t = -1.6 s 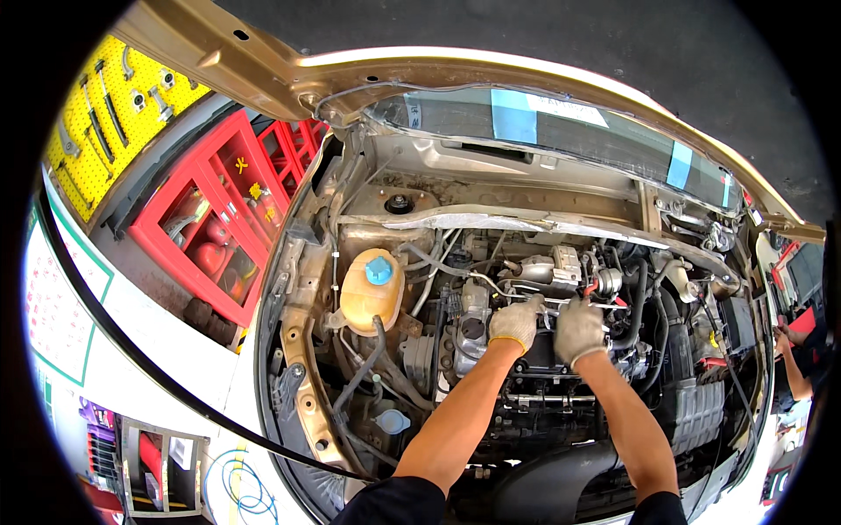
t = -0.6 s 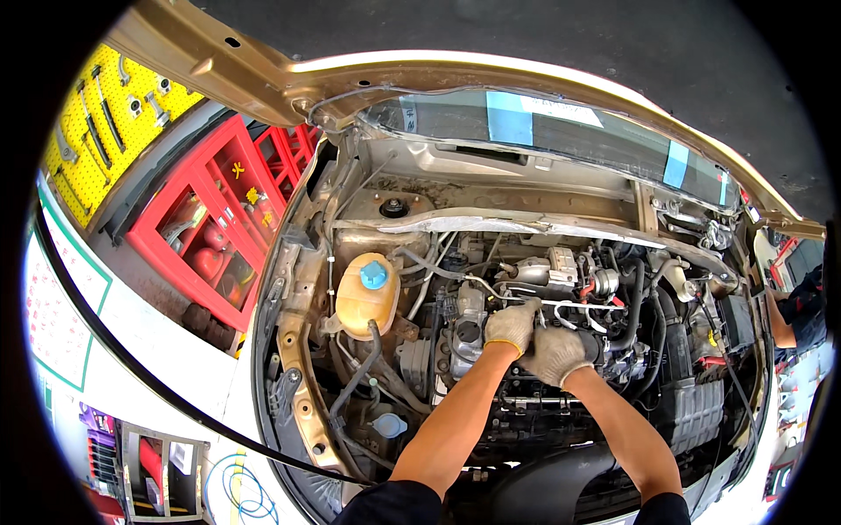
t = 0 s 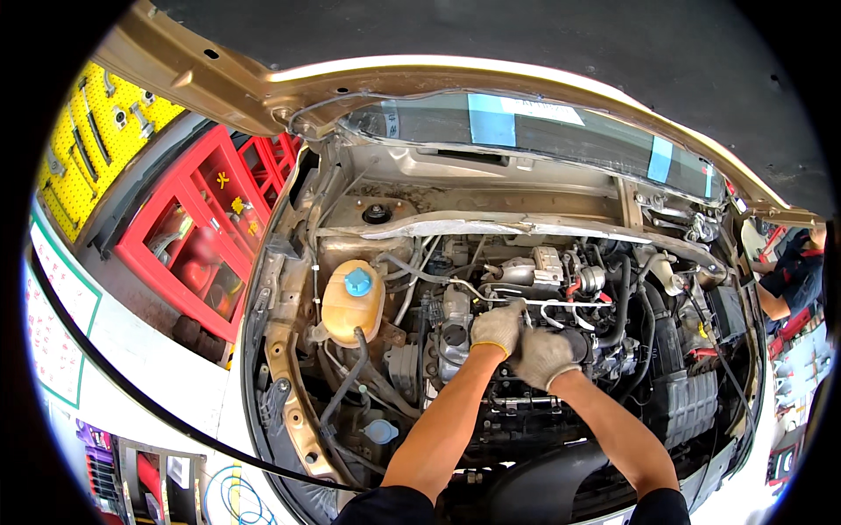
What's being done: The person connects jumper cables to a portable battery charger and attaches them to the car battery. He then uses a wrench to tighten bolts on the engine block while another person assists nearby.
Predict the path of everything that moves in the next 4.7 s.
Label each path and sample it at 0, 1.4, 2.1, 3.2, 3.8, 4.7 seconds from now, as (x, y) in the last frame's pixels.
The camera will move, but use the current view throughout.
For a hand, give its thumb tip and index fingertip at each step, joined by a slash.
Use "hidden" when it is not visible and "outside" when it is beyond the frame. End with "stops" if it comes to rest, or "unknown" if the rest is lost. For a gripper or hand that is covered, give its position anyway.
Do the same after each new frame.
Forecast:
ratchet wrench with black handle: (528, 328) (529, 330) (533, 325) (495, 316) (505, 310) (523, 315)
left hand: (511, 321)/(516, 306) (514, 320)/(517, 310) (515, 317)/(512, 309) (484, 327)/(490, 320) (503, 323)/(517, 290) (509, 315)/(518, 301)
right hand: (527, 353)/(538, 338) (522, 348)/(542, 344) (528, 339)/(541, 327) (510, 320)/(516, 315) (512, 331)/(521, 314) (528, 337)/(534, 326)

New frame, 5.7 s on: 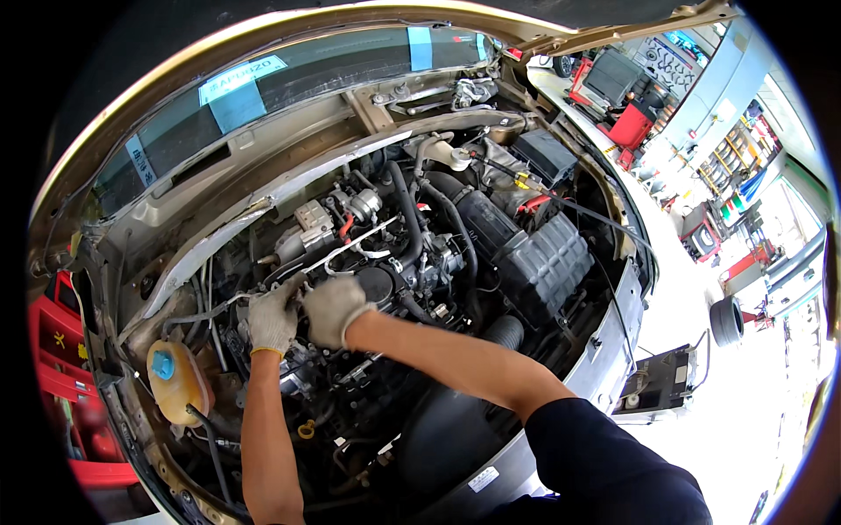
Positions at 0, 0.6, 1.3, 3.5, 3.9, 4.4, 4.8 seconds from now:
ratchet wrench with black handle: (305, 293) (303, 308) (304, 305) (307, 299) (313, 305) (315, 287) (308, 273)
right hand: (322, 324)/(328, 316) (327, 328)/(334, 317) (330, 324)/(333, 313) (583, 366)/(582, 354) (322, 334)/(330, 304) (323, 279)/(330, 271) (327, 258)/(327, 255)

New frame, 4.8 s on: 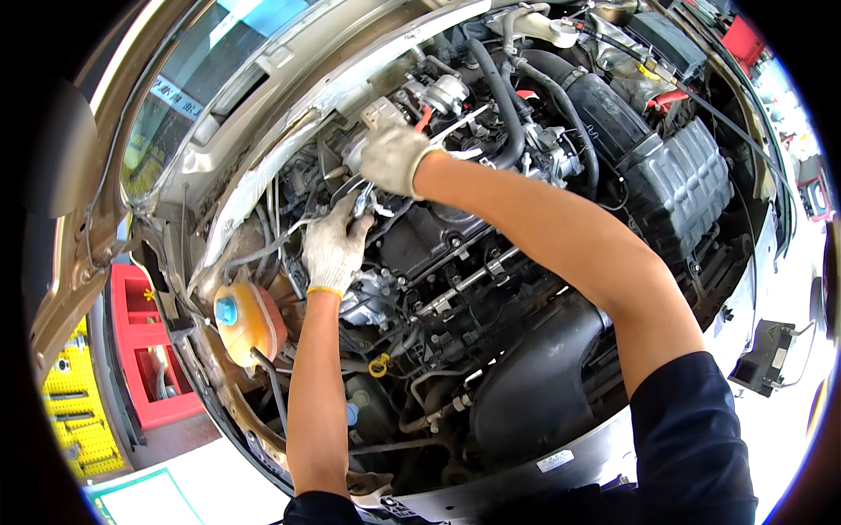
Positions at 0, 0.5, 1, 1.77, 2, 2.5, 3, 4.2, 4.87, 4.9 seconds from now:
ratchet wrench with black handle: (367, 192) hidden hidden hidden hidden hidden (381, 221) (385, 192) stops
left hand: (367, 219)/(355, 195) (395, 301)/(384, 278) outside (376, 226)/(361, 216) (374, 233)/(358, 220) outside/(452, 505) (376, 256)/(376, 230) (373, 219)/(365, 193) stops
right hand: (386, 170)/(386, 167) (397, 227)/(395, 212) (411, 259)/(412, 238) (413, 267)/(417, 238) (408, 267)/(413, 234) (412, 269)/(419, 232) (409, 261)/(423, 222) (395, 181)/(399, 180) (397, 198)/(400, 187) (400, 195)/(405, 185)

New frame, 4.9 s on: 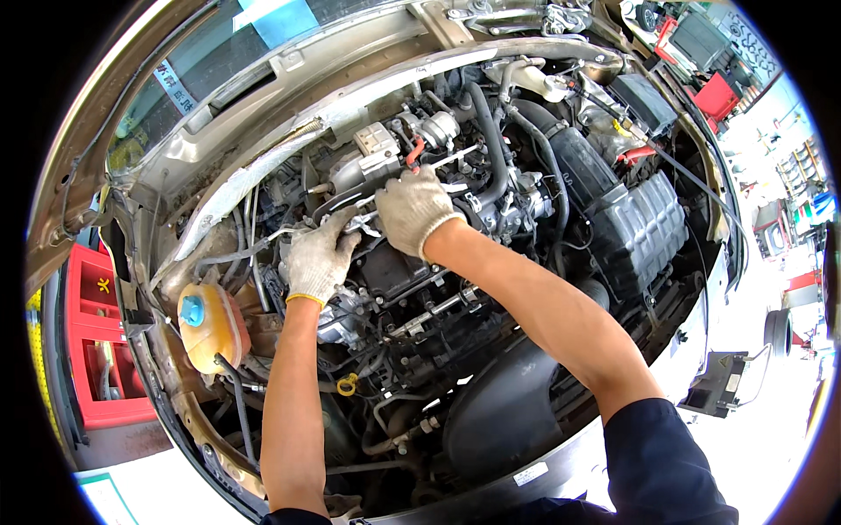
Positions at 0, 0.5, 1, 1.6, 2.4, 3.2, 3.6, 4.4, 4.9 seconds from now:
ratchet wrench with black handle: (374, 214) (365, 228) (358, 247) (366, 226) (365, 236) (364, 258) (389, 230) (389, 225) (369, 254)
left hand: (355, 239)/(351, 213) (352, 240)/(351, 215) (352, 242)/(357, 216) (351, 236)/(352, 216) (350, 237)/(350, 211) (347, 218)/(341, 223) (351, 217)/(344, 222) (353, 214)/(342, 221) (358, 212)/(347, 221)
right hand: (388, 216)/(393, 208) (389, 242)/(392, 230) (376, 280)/(384, 260) (381, 234)/(386, 226) (390, 252)/(387, 241) (370, 278)/(397, 274) (398, 240)/(419, 233) (415, 230)/(419, 224) (373, 287)/(392, 267)

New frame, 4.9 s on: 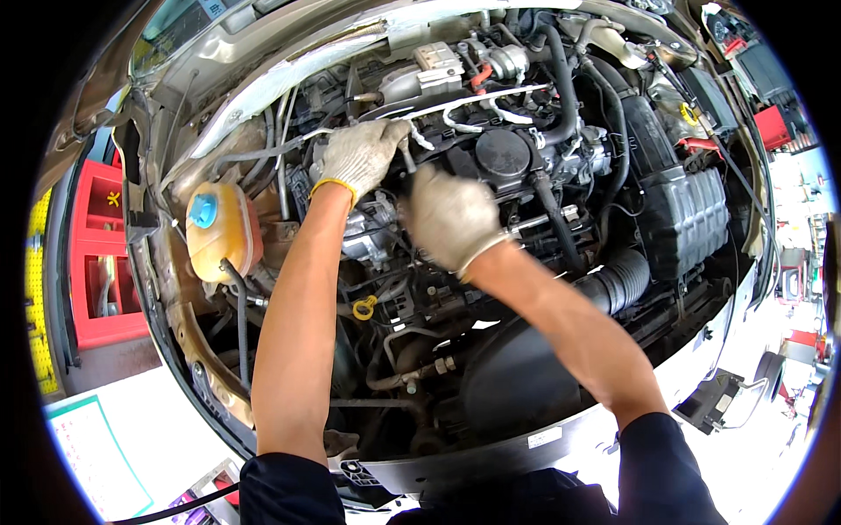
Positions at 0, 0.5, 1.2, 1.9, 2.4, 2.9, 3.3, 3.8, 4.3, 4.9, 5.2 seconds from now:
ratchet wrench with black handle: (411, 171) (391, 178) (444, 150) (395, 179) (428, 156) (441, 141) (431, 155) (436, 147) (407, 165) (439, 156) (423, 169)
left hand: (408, 123)/(390, 134) (405, 124)/(385, 136) (414, 123)/(393, 130) (400, 127)/(383, 136) (392, 132)/(378, 133) (397, 128)/(386, 133) (394, 130)/(379, 138) (398, 130)/(384, 136) (387, 133)/(377, 128) (404, 125)/(405, 125) (395, 131)/(403, 132)
right hand: (410, 206)/(436, 188) (385, 230)/(412, 201) (453, 169)/(472, 170) (395, 223)/(423, 214) (445, 183)/(466, 179) (458, 154)/(473, 158) (445, 174)/(466, 172) (459, 162)/(484, 160) (417, 202)/(447, 216) (457, 163)/(477, 206) (433, 189)/(441, 232)

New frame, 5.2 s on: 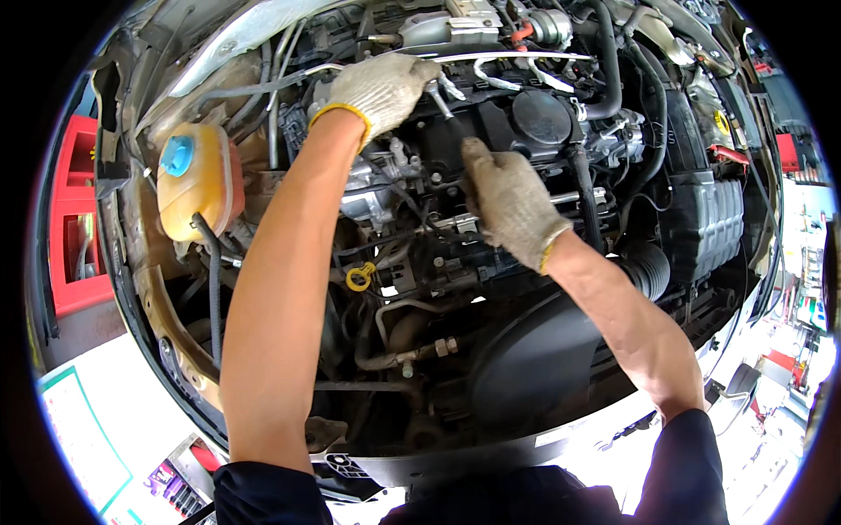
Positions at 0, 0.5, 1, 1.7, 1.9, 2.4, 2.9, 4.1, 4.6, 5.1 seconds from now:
ratchet wrench with black handle: (451, 119) (431, 118) (441, 105) (441, 98) (424, 100) (430, 99) (429, 98) (711, 321) (700, 344) (652, 155)
left hand: (422, 74)/(428, 77) (420, 66)/(394, 77) (424, 74)/(428, 73) (425, 67)/(405, 71) (419, 68)/(400, 75) (429, 67)/(406, 77) (425, 68)/(413, 70) (411, 110)/(407, 89) (413, 105)/(402, 84) (478, 86)/(463, 84)
right hand: (463, 143)/(462, 193) (456, 150)/(465, 183) (444, 103)/(429, 138) (448, 106)/(457, 111) (424, 110)/(428, 132) (443, 132)/(433, 102) (445, 129)/(437, 109) (714, 315)/(691, 331) (704, 339)/(679, 349) (651, 162)/(641, 165)

